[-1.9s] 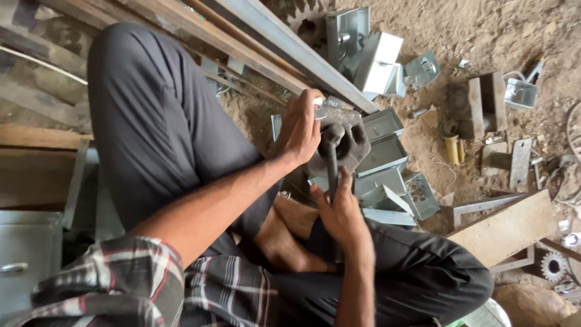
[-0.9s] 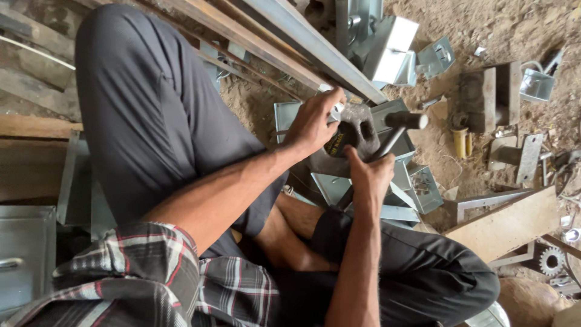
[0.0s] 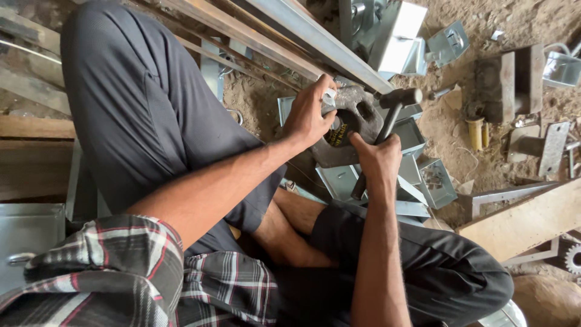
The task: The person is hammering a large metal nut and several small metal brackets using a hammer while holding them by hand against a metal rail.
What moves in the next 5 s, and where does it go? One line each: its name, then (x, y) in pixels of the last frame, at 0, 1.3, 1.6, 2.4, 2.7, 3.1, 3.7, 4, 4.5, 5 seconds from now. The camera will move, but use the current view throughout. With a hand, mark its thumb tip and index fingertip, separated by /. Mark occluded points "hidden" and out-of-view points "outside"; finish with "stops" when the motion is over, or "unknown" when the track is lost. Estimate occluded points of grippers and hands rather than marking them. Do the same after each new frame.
metal-handled hammer: (388, 125) (389, 109) (424, 130) (355, 172) (361, 181) (362, 180) (373, 189) (369, 188) (392, 204) outside
steel chisel: hidden hidden hidden hidden hidden (412, 326) (392, 72) (381, 94) (369, 109) (360, 108)
small metal bracket: (329, 96) (327, 97) (358, 103) (367, 134) (367, 134) (367, 134) (367, 134) hidden hidden hidden
large hexagonal iron nut: (343, 130) (345, 136) (344, 134) (341, 154) stops
left hand: (336, 112)/(331, 89) (338, 95)/(326, 86) (349, 90)/(356, 76) (455, 210)/(435, 209) outside/(418, 305) (431, 322)/(414, 310) (392, 93)/(383, 78) (382, 112)/(379, 95) (372, 126)/(376, 99) (363, 126)/(364, 103)
right hand: (352, 134)/(376, 140) (374, 123)/(391, 116) (407, 145)/(425, 130) (335, 188)/(352, 178) (344, 189)/(363, 181) (343, 190)/(358, 183) (354, 196)/(372, 186) (352, 195)/(369, 186) (376, 223)/(383, 202) (494, 294)/(459, 275)

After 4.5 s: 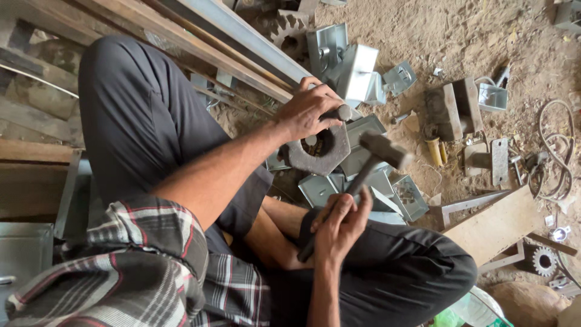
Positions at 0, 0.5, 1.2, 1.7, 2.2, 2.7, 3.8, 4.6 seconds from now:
metal-handled hammer: (361, 179) (512, 223) (528, 251) (456, 158) (354, 167) (352, 143) (376, 180) (390, 168)
left hand: (342, 127)/(342, 104) (334, 127)/(333, 109) (338, 125)/(336, 108) (340, 123)/(337, 105) (342, 122)/(337, 104) (342, 120)/(339, 102) (326, 134)/(324, 83) (341, 130)/(342, 115)
right hand: (350, 195)/(355, 181) (440, 222)/(414, 216) (444, 206)/(438, 192) (393, 170)/(398, 160) (346, 183)/(349, 189) (339, 171)/(346, 174) (368, 190)/(354, 195) (379, 183)/(370, 185)

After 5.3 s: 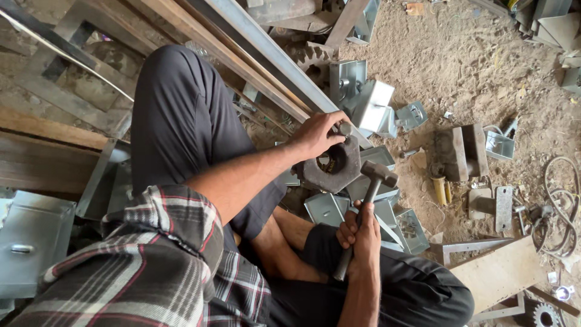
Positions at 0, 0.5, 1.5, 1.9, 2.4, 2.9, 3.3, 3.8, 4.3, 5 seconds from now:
metal-handled hammer: (369, 196) (376, 182) (368, 193) (367, 195) (368, 195) (369, 196) (371, 198) (372, 194) (374, 196) (379, 190)
steel chisel: (341, 129) (354, 132) (345, 116) (311, 153) (316, 167) (317, 166) stops
small metal bracket: hidden hidden hidden hidden hidden hidden hidden hidden (359, 119) (345, 127)
left hand: (344, 141)/(346, 126) (356, 142)/(355, 126) (349, 127)/(344, 116) (313, 141)/(304, 129) (314, 154)/(295, 139) (318, 149)/(293, 126) (337, 144)/(339, 125) (330, 128)/(334, 123) (353, 125)/(358, 120) (345, 138)/(346, 129)
right hand: (369, 205)/(352, 204) (372, 192)/(354, 194) (366, 197)/(351, 203) (368, 198)/(352, 203) (368, 198)/(353, 204) (370, 198)/(355, 203) (370, 200)/(355, 205) (373, 199)/(357, 204) stops

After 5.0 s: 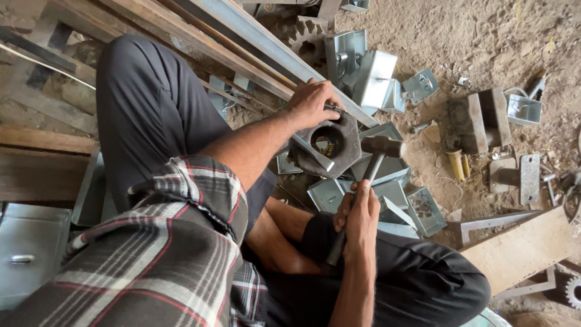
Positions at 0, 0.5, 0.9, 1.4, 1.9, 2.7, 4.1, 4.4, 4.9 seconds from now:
metal-handled hammer: (369, 173) (339, 142) (356, 138) (346, 133) (379, 128) (361, 131) (365, 148) (379, 167) (408, 185)
small metal bracket: (332, 107) (321, 108) (327, 112) stops
left hand: (337, 119)/(336, 109) (330, 125)/(331, 114) (322, 141)/(336, 114) (319, 141)/(335, 115) (322, 147)/(336, 107) (315, 135)/(328, 110) (335, 144)/(333, 114) (322, 160)/(325, 146) (298, 162)/(302, 155)
right hand: (366, 181)/(348, 189) (332, 150)/(336, 156) (339, 151)/(336, 161) (336, 144)/(339, 152) (364, 142)/(358, 157) (347, 148)/(345, 164) (353, 163)/(351, 174) (368, 180)/(357, 190) (399, 193)/(380, 195)

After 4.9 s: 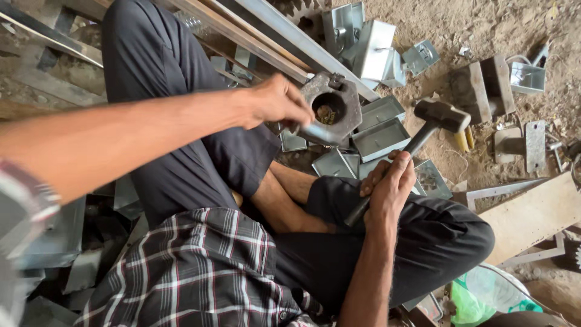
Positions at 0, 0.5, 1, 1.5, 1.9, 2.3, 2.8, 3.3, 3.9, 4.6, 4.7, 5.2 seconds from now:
metal-handled hammer: (415, 145) (391, 140) (391, 139) (385, 135) (362, 118) (387, 88) (467, 44) (413, 48) (420, 47) (358, 80) (345, 91) (349, 102)
steel chisel: (320, 134) (305, 292) (303, 277) stops
left hand: (308, 129)/(311, 123) (312, 274)/(314, 267) (317, 264)/(313, 257) (326, 114)/(337, 71) (322, 106)/(333, 80) (323, 110)/(331, 85) (320, 113)/(330, 89) stops
right hand: (407, 153)/(388, 158) (386, 150)/(370, 159) (384, 150)/(367, 159) (378, 145)/(363, 157) (355, 130)/(357, 144) (365, 106)/(372, 112) (421, 76)/(414, 76) (387, 77)/(383, 93) (386, 72)/(379, 84) (346, 94)/(347, 100) (339, 105)/(338, 116) (348, 109)/(362, 105)

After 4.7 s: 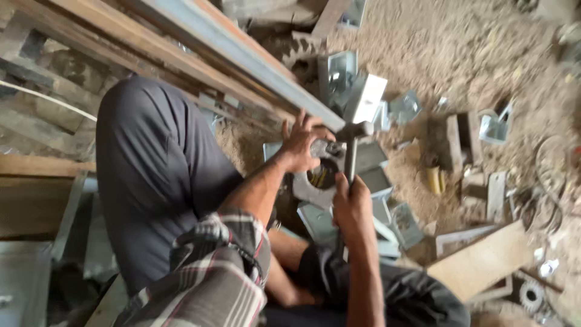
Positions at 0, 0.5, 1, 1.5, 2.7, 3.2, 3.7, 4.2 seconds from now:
metal-handled hammer: (350, 163) (352, 175) (372, 168) (462, 176) (406, 218) (397, 222) stops
small metal bracket: (334, 148) (334, 148) (334, 148) (334, 148) (336, 138) (364, 131) (358, 173) (353, 174)
left hand: (315, 164)/(331, 142) (315, 167)/(330, 145) (313, 166)/(331, 144) (315, 167)/(332, 146) (343, 155)/(345, 140) (357, 132)/(363, 127) (356, 178)/(363, 177) (323, 184)/(362, 173)
right hand: (342, 179)/(340, 188) (352, 184)/(366, 178) (353, 179)/(358, 183) (386, 189)/(387, 186) (399, 225)/(383, 231) (394, 228)/(378, 233) stops

